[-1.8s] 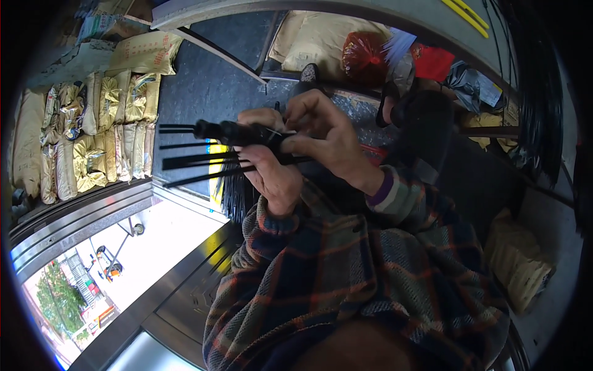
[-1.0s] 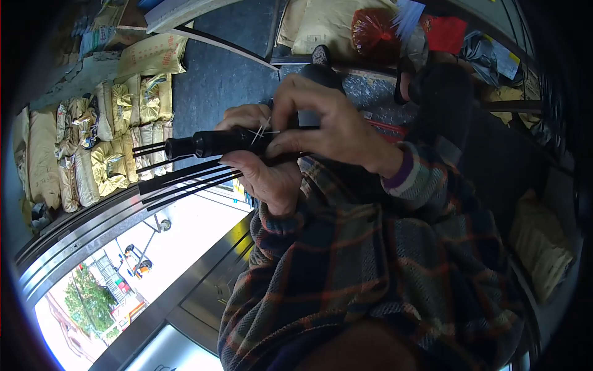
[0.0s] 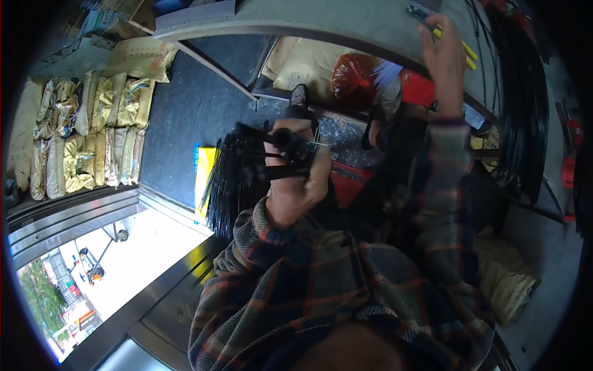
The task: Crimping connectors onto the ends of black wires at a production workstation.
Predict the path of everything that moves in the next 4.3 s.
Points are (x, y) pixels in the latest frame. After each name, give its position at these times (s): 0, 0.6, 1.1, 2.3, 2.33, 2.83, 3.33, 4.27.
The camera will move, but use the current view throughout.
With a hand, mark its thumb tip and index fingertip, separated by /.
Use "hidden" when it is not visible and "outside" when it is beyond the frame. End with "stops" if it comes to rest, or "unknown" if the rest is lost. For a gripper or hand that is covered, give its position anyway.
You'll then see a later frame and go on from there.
bundle of black ribs with plastic sleeve: (285, 153) (271, 124) (292, 111) (331, 222) (330, 231) (322, 236) (310, 208) (273, 167)
yellow-handled cutting pliers: (441, 32) (432, 21) (355, 76) (403, 228) (398, 237) (389, 247) (382, 203) (365, 140)
left hand: (313, 143)/(302, 127) (303, 131)/(292, 124) (320, 125)/(311, 113) (353, 236)/(371, 198) (349, 251)/(372, 212) (337, 263)/(367, 217) (345, 226)/(363, 181) (320, 162)/(297, 102)
right hand: (409, 29)/(420, 26) (433, 29)/(449, 33) (392, 84)/(375, 57) (416, 252)/(413, 223) (415, 263)/(407, 233) (406, 275)/(394, 234) (407, 223)/(398, 193) (372, 154)/(371, 137)

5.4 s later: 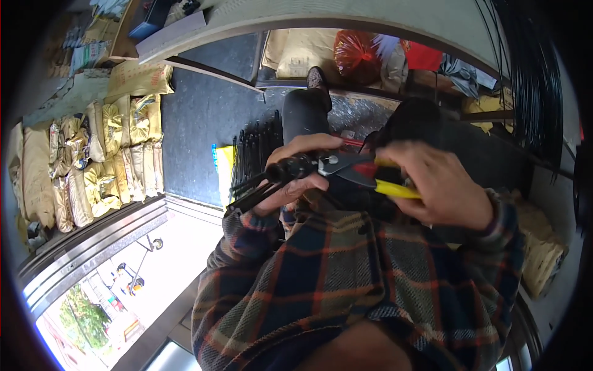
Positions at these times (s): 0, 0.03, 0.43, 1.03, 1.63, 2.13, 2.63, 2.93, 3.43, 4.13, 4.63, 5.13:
bundle of black ribs with plastic sleeve: (285, 174) (290, 180) (284, 169) (286, 131) (248, 112) (248, 127) (260, 134) (244, 122) (236, 117) (243, 160) (249, 172) (251, 171)
yellow-handled cutting pliers: (369, 173) (375, 183) (366, 153) (374, 151) (320, 137) (316, 134) outside outside outside (264, 113) (274, 113) (254, 152)
left hand: (327, 186)/(331, 142) (328, 194)/(336, 149) (330, 181)/(325, 136) (278, 147)/(328, 119) (235, 129)/(293, 106) (232, 140)/(287, 111) (247, 136)/(280, 117) (230, 127)/(271, 103) (224, 120)/(261, 97) (236, 178)/(286, 128) (248, 192)/(291, 140) (252, 189)/(286, 141)
right hand: (386, 195)/(376, 150) (391, 197)/(378, 167) (398, 157)/(383, 136) (408, 177)/(402, 169) (347, 155)/(347, 137) (333, 148)/(328, 112) outside outside outside (290, 157)/(277, 136) (296, 174)/(289, 154) (291, 171)/(281, 149)

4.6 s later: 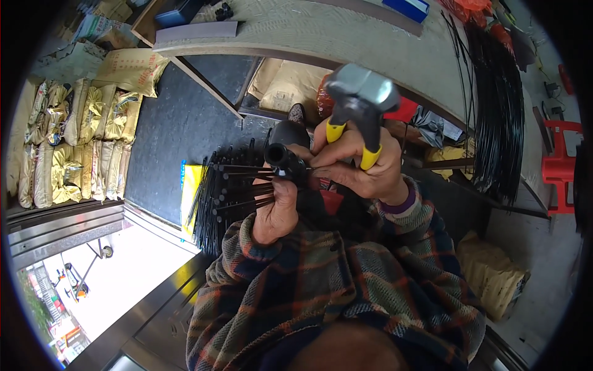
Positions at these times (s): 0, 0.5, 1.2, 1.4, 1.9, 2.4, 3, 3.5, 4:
bundle of black ribs with plastic sleeve: (276, 172) (271, 174) (264, 157) (263, 167) (261, 167) (250, 174) (262, 174) (259, 142) (338, 139)
yellow-handled cutting pliers: (358, 119) (332, 142) (342, 160) (340, 156) (338, 149) (339, 172) (346, 170) (367, 67) (392, 50)
left hand: (284, 184)/(310, 153) (277, 186)/(302, 155) (260, 163)/(291, 146) (266, 171)/(293, 149) (264, 174)/(292, 143) (244, 180)/(290, 158) (260, 183)/(299, 164) (255, 141)/(274, 119) (210, 113)/(234, 96)
right hand: (313, 181)/(316, 161) (307, 179)/(308, 157) (376, 159)/(365, 148) (366, 153)/(355, 135) (373, 145)/(367, 128) (360, 183)/(348, 173) (370, 186)/(364, 173) (368, 85)/(375, 66) (381, 172)/(366, 120)

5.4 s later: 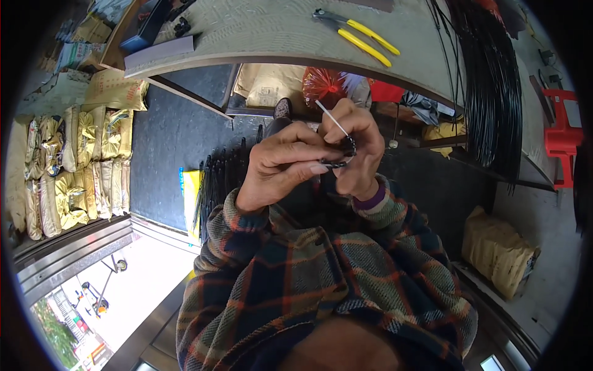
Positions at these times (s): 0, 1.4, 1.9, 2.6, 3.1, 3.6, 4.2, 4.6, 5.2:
bundle of black ribs with plastic sleeve: (341, 160) (347, 146) (331, 144) (279, 185) (262, 142) (248, 131) (237, 115) (296, 109) (325, 108)
small round black plastic cap: hidden hidden hidden hidden hidden hidden (214, 36) (297, 85) (324, 85)
left hand: (324, 168)/(336, 153) (318, 148)/(316, 120) (319, 155)/(319, 147) (284, 195)/(285, 137) (271, 148)/(264, 123) (256, 141)/(257, 124) (244, 122)/(239, 103) (310, 118)/(297, 94) (337, 115)/(324, 92)
right hand: (333, 187)/(330, 132) (317, 144)/(342, 124) (309, 154)/(332, 126) (294, 194)/(298, 178) (272, 154)/(289, 138) (193, 17)/(179, 17) (224, 39)/(208, 21) (308, 88)/(303, 72) (339, 105)/(332, 77)

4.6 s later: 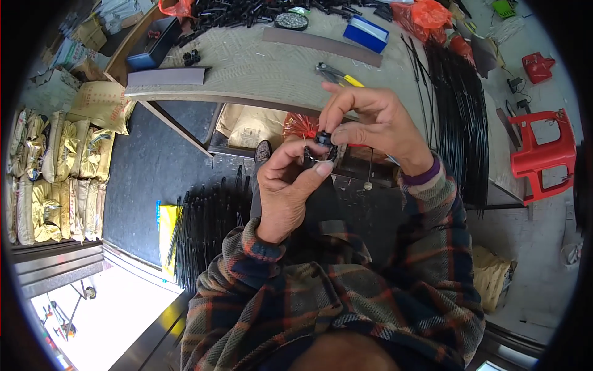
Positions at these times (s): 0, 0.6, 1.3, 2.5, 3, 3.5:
bundle of black ribs with plastic sleeve: (317, 158) (339, 158) (331, 168) (279, 221) (271, 219) (264, 220)
small round black plastic cap: (323, 139) (343, 140) (333, 147) (287, 219) (277, 218) (261, 215)
left hand: (327, 166)/(319, 145) (348, 165)/(340, 145) (330, 162)/(321, 134) (279, 231)/(284, 209) (271, 226)/(272, 209) (269, 219)/(254, 192)
right hand: (333, 143)/(329, 129) (354, 157)/(350, 135) (345, 153)/(346, 143) (293, 241)/(295, 212) (284, 228)/(297, 207) (273, 223)/(275, 201)

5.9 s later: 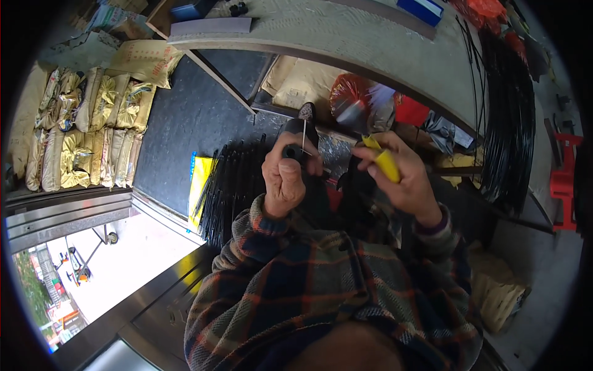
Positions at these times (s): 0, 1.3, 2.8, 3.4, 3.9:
bundle of black ribs with plastic sleeve: (296, 158) (321, 148) (337, 173) (327, 161) (325, 147)
yellow-handled cutting pliers: (371, 144) (378, 128) (393, 164) (375, 167) (348, 174)
small round black plastic cap: (292, 152) (318, 143) (333, 169) (325, 155) hidden
left hand: (285, 166)/(311, 153) (310, 144)/(330, 133) (359, 199)/(358, 150) (329, 167)/(344, 139) (313, 126)/(346, 143)
right hand: (375, 163)/(370, 149) (381, 115)/(377, 101) (416, 168)/(409, 150) (394, 185)/(385, 172) (380, 199)/(358, 225)

